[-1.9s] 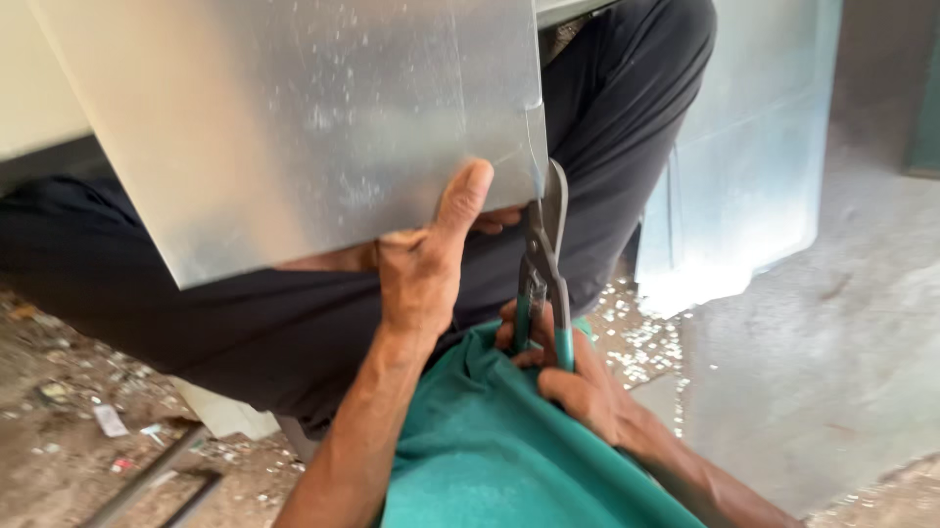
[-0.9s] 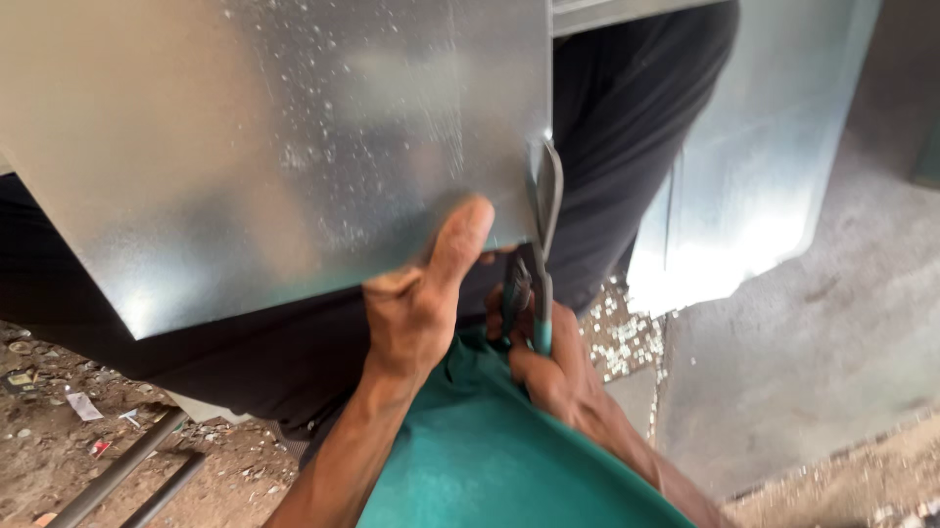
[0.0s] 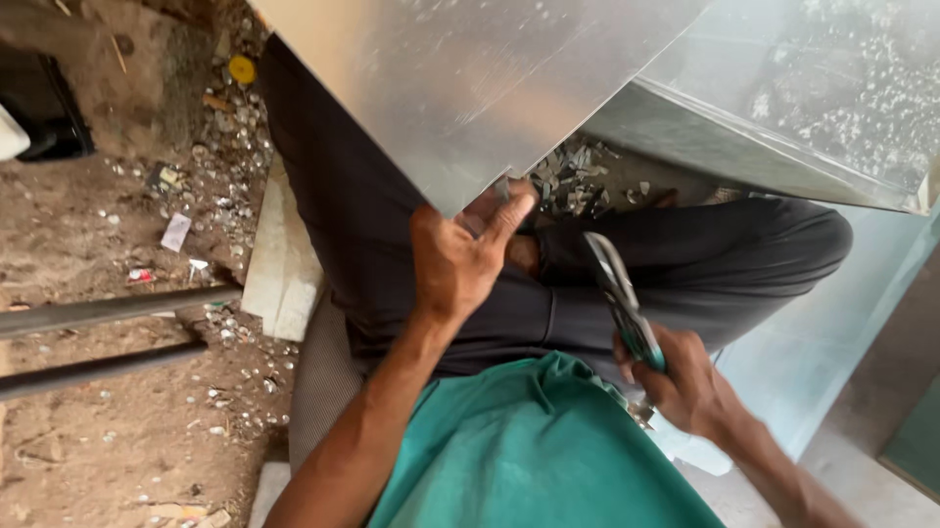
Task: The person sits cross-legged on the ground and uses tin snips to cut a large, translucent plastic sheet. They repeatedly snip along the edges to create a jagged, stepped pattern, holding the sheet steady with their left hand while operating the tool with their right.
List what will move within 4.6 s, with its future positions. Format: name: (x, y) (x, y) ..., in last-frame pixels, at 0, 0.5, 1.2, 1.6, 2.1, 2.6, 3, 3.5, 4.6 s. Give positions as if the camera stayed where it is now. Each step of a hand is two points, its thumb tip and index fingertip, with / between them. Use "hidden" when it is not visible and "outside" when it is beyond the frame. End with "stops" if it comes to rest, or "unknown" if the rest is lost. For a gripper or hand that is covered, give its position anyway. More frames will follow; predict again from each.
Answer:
tin snips with green handles: (623, 304) (558, 234) (572, 274) (580, 266) (624, 329) (609, 318) (653, 333) (625, 294) (622, 297)
scratched silvery sheet: (470, 59) (484, 58) (519, 88) (517, 91) outside outside outside (574, 55) (575, 92)
left hand: (543, 217)/(529, 201) (449, 185)/(420, 131) (514, 193)/(508, 186) (520, 199)/(518, 176) (506, 220)/(487, 142) (481, 158)/(473, 170) (547, 233)/(556, 244) (642, 210)/(655, 210) (541, 203)/(547, 196)
right hand: (649, 377)/(621, 358) (617, 322)/(566, 287) (594, 381)/(556, 315) (598, 346)/(585, 340) (621, 410)/(604, 400) (609, 390)/(592, 381) (615, 386)/(607, 377) (601, 375)/(586, 327) (602, 378)/(588, 356)

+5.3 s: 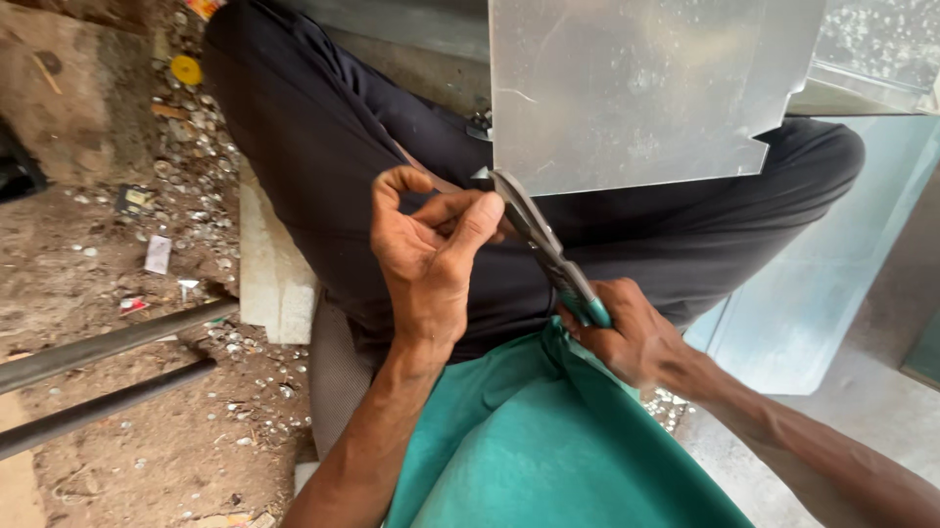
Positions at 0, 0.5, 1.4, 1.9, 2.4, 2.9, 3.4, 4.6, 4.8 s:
tin snips with green handles: (552, 255) (624, 319) (628, 261) (634, 292) (574, 218) (586, 227) (627, 278) (611, 253) (600, 251)
scratched silvery sheet: (646, 73) outside outside (724, 2) outside outside outside (681, 61) (668, 74)
left hand: (491, 199)/(444, 171) (781, 145)/(698, 147) (488, 120)/(492, 93) (534, 183)/(534, 171) (436, 186)/(415, 171) (409, 182)/(409, 164) (536, 144)/(541, 179) (556, 173)/(552, 172) (545, 51)/(496, 133)
right hand: (591, 334)/(578, 329) (616, 385)/(621, 364) (630, 342)/(611, 330) (658, 341)/(645, 341) (633, 296)/(594, 265) (673, 242)/(642, 228) (640, 321)/(634, 326) (648, 324)/(628, 313) (653, 319)/(636, 322)

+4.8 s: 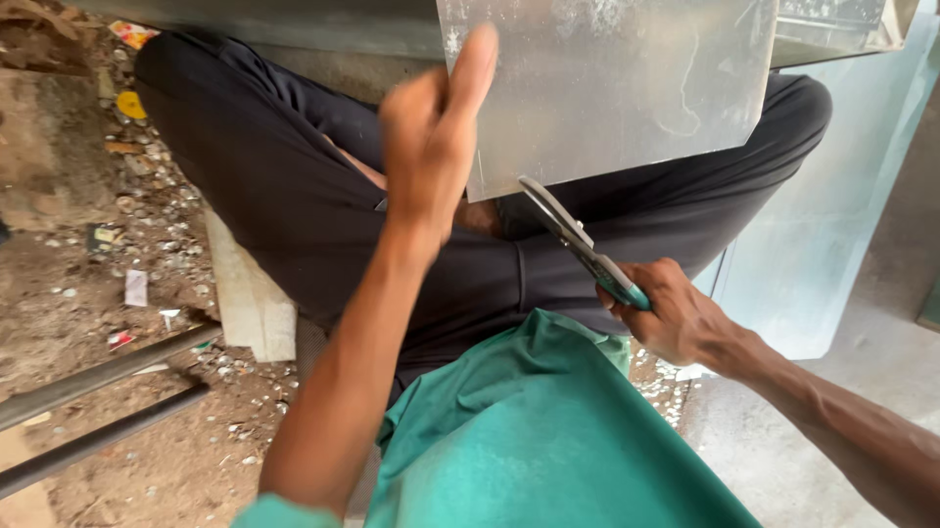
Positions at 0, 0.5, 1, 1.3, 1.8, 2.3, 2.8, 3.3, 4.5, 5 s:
tin snips with green handles: (582, 246) (650, 270) (635, 243) (624, 310) (571, 265) (565, 264) (635, 275) (647, 259) (635, 256) (615, 245)
scratched silvery sheet: (609, 66) (474, 30) (488, 45) (484, 62) (518, 72) (493, 49) (503, 30) outside outside outside
left hand: (481, 56)/(446, 142) (644, 141)/(648, 138) (657, 144)/(658, 138) (480, 188)/(476, 193) (492, 213)/(455, 140) (482, 201)/(488, 196) (487, 198)/(492, 214) (693, 168)/(698, 163) (655, 206)/(643, 179) (619, 55)/(613, 59)
right hand: (640, 313)/(624, 317) (636, 355)/(609, 313) (615, 328)/(602, 320) (639, 376)/(628, 363) (620, 360)/(562, 285) (612, 328)/(592, 312) (649, 345)/(639, 348) (614, 343)/(594, 283) (639, 322)/(630, 317) (617, 309)/(605, 302)

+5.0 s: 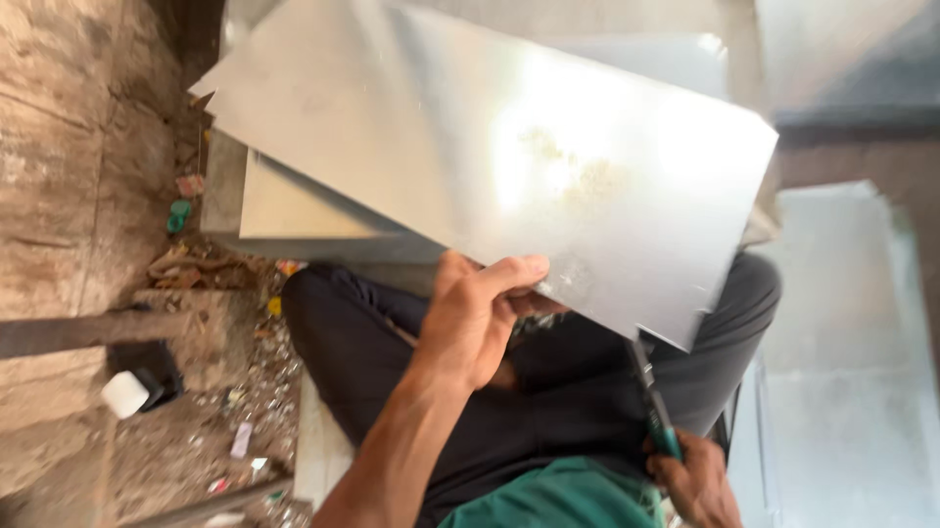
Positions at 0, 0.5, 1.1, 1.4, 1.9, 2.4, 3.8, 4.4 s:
tin snips with green handles: (651, 393) (660, 378) (686, 393) (687, 387) (657, 371) (575, 399) (601, 380) (608, 373)
silvery sheet with white speckles: (301, 205) (301, 205) (301, 205) (301, 205) (563, 164) (563, 205) (440, 239) (445, 249)
left hand: (532, 258)/(537, 259) (542, 205)/(523, 192) (591, 325)/(603, 300) (620, 306)/(609, 273) (366, 269)/(339, 268) (461, 331)/(464, 315) (537, 298)/(555, 295) (554, 307)/(569, 304)
right hand: (663, 459)/(652, 452) (665, 453)/(656, 442) (671, 465)/(655, 446) (677, 454)/(661, 434) (683, 440)/(673, 422) (612, 508)/(573, 473) (609, 477)/(579, 417) (615, 449)/(598, 435)

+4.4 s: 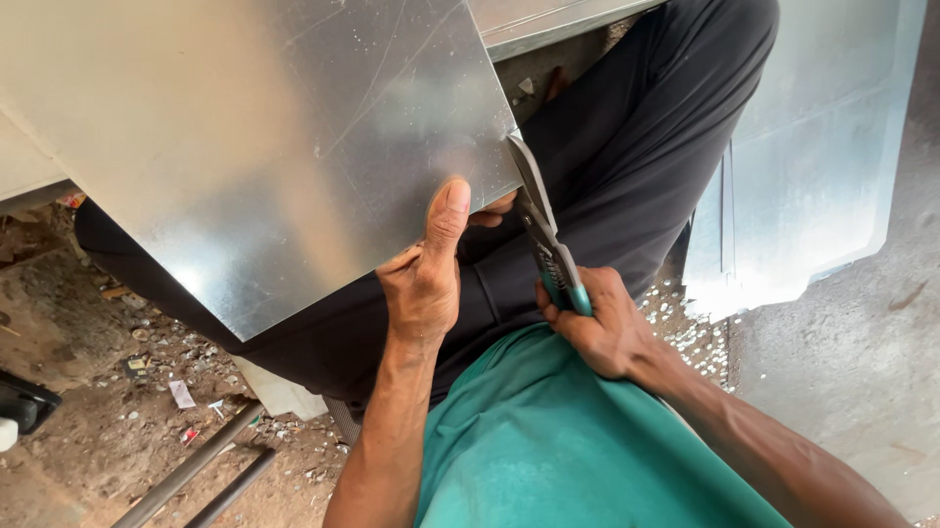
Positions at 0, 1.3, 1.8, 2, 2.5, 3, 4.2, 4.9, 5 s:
tin snips with green handles: (545, 232) (550, 234) (577, 225) (579, 235) (432, 277) (433, 255) (504, 280) (543, 288) (555, 290)
silvery sheet with white speckles: (257, 125) (321, 80) (354, 102) (372, 132) (228, 154) (261, 127) (506, 86) (453, 9) outside
left hand: (459, 191)/(481, 175) (513, 165)/(517, 150) (541, 150)/(548, 131) (509, 198)/(511, 177) (245, 332)/(178, 280) (279, 318)/(220, 260) (395, 255)/(383, 235) (335, 118)/(370, 212) (488, 143)/(481, 164)
right hand: (565, 321)/(543, 307) (557, 343)/(528, 306) (566, 319)/(551, 310) (582, 344)/(547, 306) (516, 353)/(462, 313) (502, 315)/(499, 310) (573, 369)/(529, 334) (578, 338)/(577, 333) (566, 327)/(567, 323)

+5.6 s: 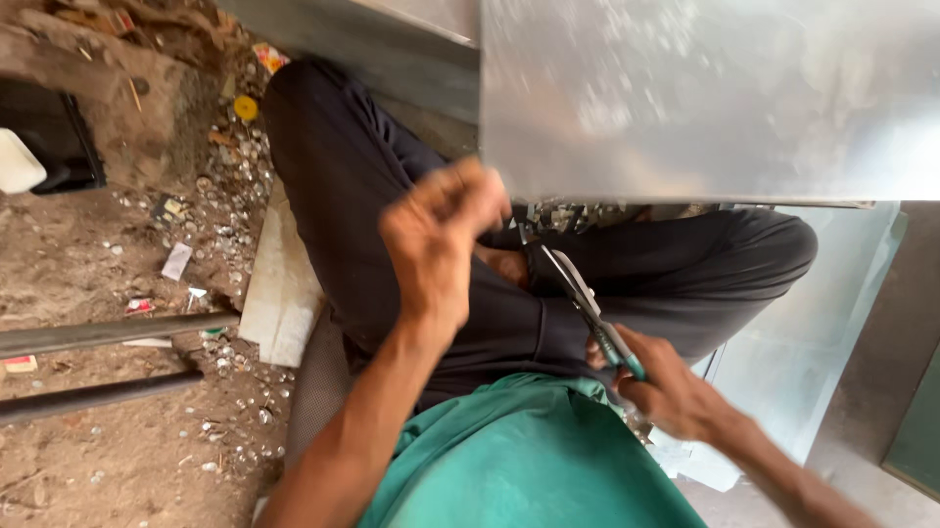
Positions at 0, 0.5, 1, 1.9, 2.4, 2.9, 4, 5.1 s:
tin snips with green handles: (592, 315) (593, 275) (592, 345) (584, 297) (573, 289) (656, 322) (642, 363) (588, 284)
silvery sheet with white speckles: (705, 81) (656, 104) (691, 95) (616, 124) (615, 127) (535, 51) (590, 142) (580, 139)
left hand: (490, 185)/(487, 172) (498, 230)/(464, 211) (523, 101)/(499, 177) (536, 205)/(540, 200) (536, 200)/(535, 199) (611, 153)/(608, 188) (551, 193)/(539, 194) (540, 237)/(494, 225)
right hand: (627, 386)/(595, 357) (661, 335)/(615, 308) (647, 392)/(639, 394) (602, 383)/(577, 358) (586, 366)/(570, 352) (637, 392)/(615, 351) (662, 433)/(633, 406) (629, 351)/(609, 335)

